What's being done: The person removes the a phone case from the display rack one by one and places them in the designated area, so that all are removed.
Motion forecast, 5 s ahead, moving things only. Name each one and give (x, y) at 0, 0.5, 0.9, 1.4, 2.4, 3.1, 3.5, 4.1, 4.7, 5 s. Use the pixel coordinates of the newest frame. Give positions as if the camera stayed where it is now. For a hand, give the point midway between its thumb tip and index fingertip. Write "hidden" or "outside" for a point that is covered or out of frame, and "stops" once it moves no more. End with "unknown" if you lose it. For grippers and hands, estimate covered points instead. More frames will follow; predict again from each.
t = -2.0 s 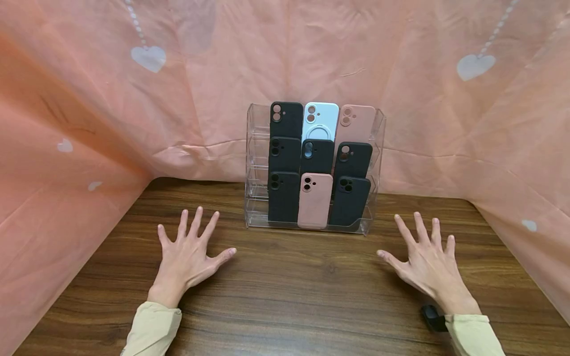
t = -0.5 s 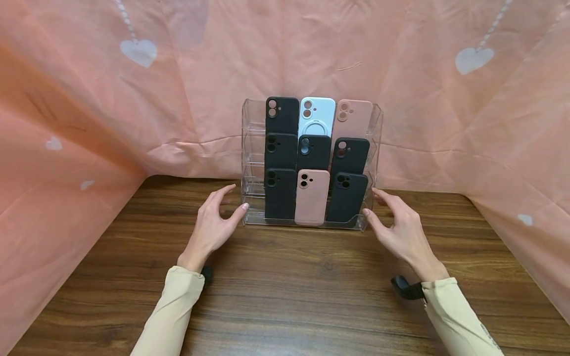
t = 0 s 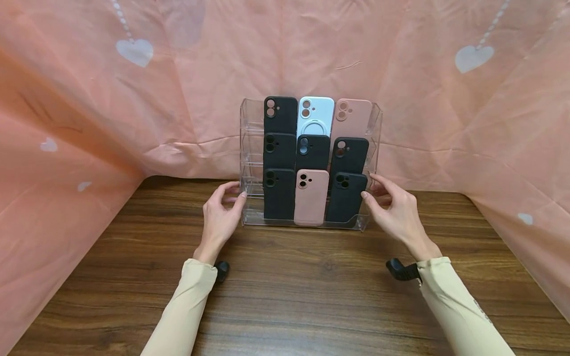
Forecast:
black phone case with diagonal lens holes: (346, 198) (347, 197) (346, 199) (345, 200) (347, 198) (355, 189) (354, 192) (337, 204) (318, 222) (306, 229)
right hand: (373, 185) (368, 180) (368, 183) (365, 188) (370, 186) (383, 179) (382, 181) (366, 191) (344, 206) (331, 211)

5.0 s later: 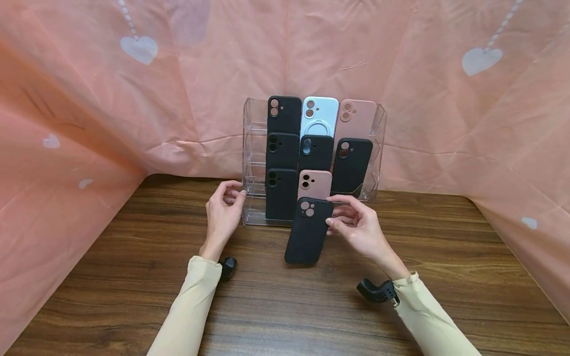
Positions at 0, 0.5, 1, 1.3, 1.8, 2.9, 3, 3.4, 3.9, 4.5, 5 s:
black phone case with diagonal lens holes: (308, 230) (297, 245) (289, 253) (284, 257) (279, 260) stops
right hand: (333, 212) (317, 222) (307, 226) (301, 230) (297, 237) (295, 244) (295, 243) (299, 238) (317, 219) (335, 195) (337, 183)

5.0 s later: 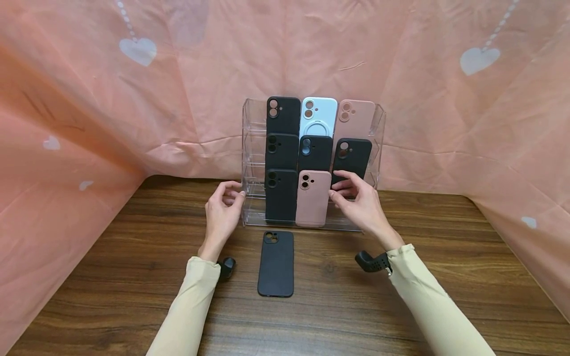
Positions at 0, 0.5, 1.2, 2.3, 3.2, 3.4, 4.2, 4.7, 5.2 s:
pink phone case: (313, 198) (313, 198) (313, 200) (316, 194) (316, 208) (315, 214) (318, 238) (318, 250) (315, 258)
right hand: (337, 183) (333, 180) (332, 185) (337, 179) (337, 189) (336, 193) (336, 215) (333, 225) (328, 237)

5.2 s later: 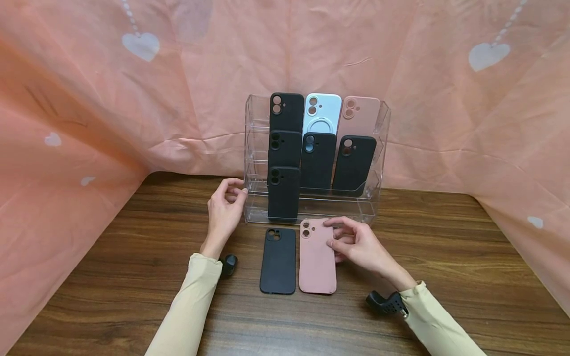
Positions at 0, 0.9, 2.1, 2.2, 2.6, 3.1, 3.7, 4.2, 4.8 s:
right hand: (331, 235) (327, 245) (325, 247) (325, 247) (325, 247) (325, 247) (327, 240) (327, 224) (324, 203)

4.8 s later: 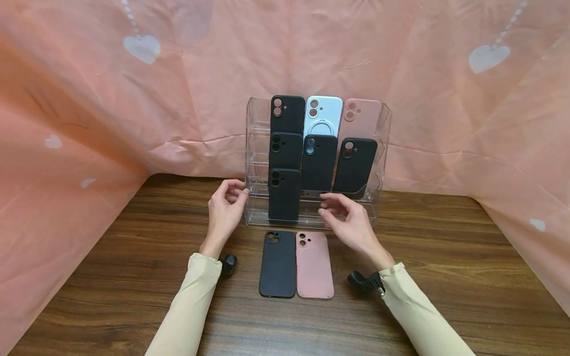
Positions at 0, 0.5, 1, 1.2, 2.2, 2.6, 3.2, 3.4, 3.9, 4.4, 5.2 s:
black phone case with vertical camera cutout: (284, 195) (284, 195) (284, 195) (284, 195) (284, 194) (285, 196) (286, 196) (287, 196) (289, 196) (295, 191) (306, 201)
right hand: (325, 205) (317, 192) (312, 185) (309, 182) (303, 177) (304, 182) (305, 184) (307, 185) (311, 186) (319, 180) (331, 187)

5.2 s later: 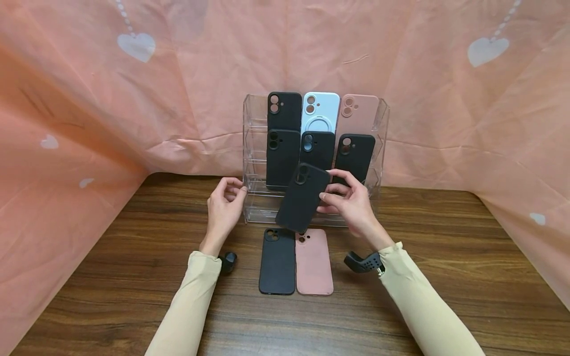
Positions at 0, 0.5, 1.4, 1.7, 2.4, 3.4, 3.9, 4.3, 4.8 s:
black phone case with vertical camera cutout: (304, 198) (312, 207) (335, 222) (344, 234) (354, 254) (350, 260) stops
right hand: (329, 184) (338, 192) (361, 204) (367, 212) (374, 230) (365, 239) (359, 245) (358, 248) (360, 243)

